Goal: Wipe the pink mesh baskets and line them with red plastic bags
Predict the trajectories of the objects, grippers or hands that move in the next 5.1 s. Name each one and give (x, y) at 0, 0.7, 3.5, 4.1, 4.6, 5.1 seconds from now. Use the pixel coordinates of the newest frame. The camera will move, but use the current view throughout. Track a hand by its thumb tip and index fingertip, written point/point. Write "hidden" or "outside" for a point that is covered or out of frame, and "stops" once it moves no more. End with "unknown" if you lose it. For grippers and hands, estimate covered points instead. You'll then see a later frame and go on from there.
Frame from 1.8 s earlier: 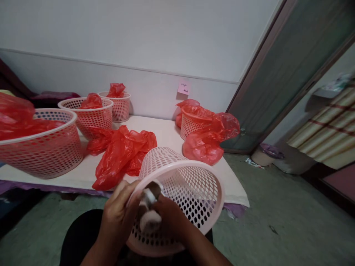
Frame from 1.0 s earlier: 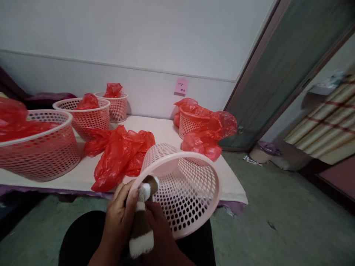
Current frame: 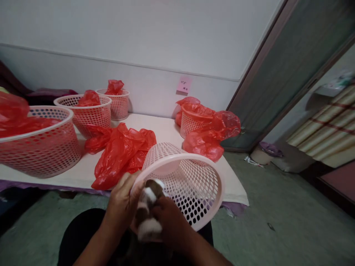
pink mesh basket: (177, 188) (175, 181) (182, 194) (179, 182) (182, 195) (172, 193)
brown and white striped cloth: (149, 209) (148, 205) (161, 205) (155, 213) (172, 187) (164, 229)
left hand: (140, 182)/(145, 173) (138, 186)/(139, 177) (142, 191)/(146, 182) (142, 190)/(142, 182) (144, 196)/(147, 186) (128, 179)/(129, 173)
right hand: (149, 224)/(150, 218) (144, 215)/(142, 200) (165, 221)/(162, 215) (161, 228)/(156, 212) (180, 186)/(178, 185) (172, 234)/(170, 234)

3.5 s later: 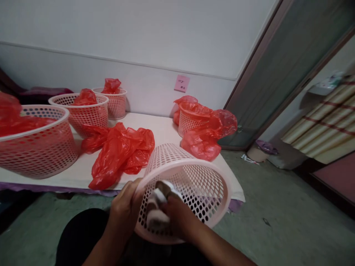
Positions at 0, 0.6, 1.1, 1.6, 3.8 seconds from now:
pink mesh basket: (180, 192) (178, 180) (180, 193) (171, 191) (161, 178)
brown and white striped cloth: (160, 203) (154, 211) (171, 186) (163, 226) (229, 203)
left hand: (140, 189)/(145, 181) (141, 188)/(140, 181) (143, 194)/(146, 185) (126, 177)/(128, 172) (133, 219)/(128, 203)
right hand: (164, 219)/(161, 213) (160, 226)/(155, 210) (179, 184)/(177, 183) (171, 231)/(168, 232) (196, 196)/(208, 185)

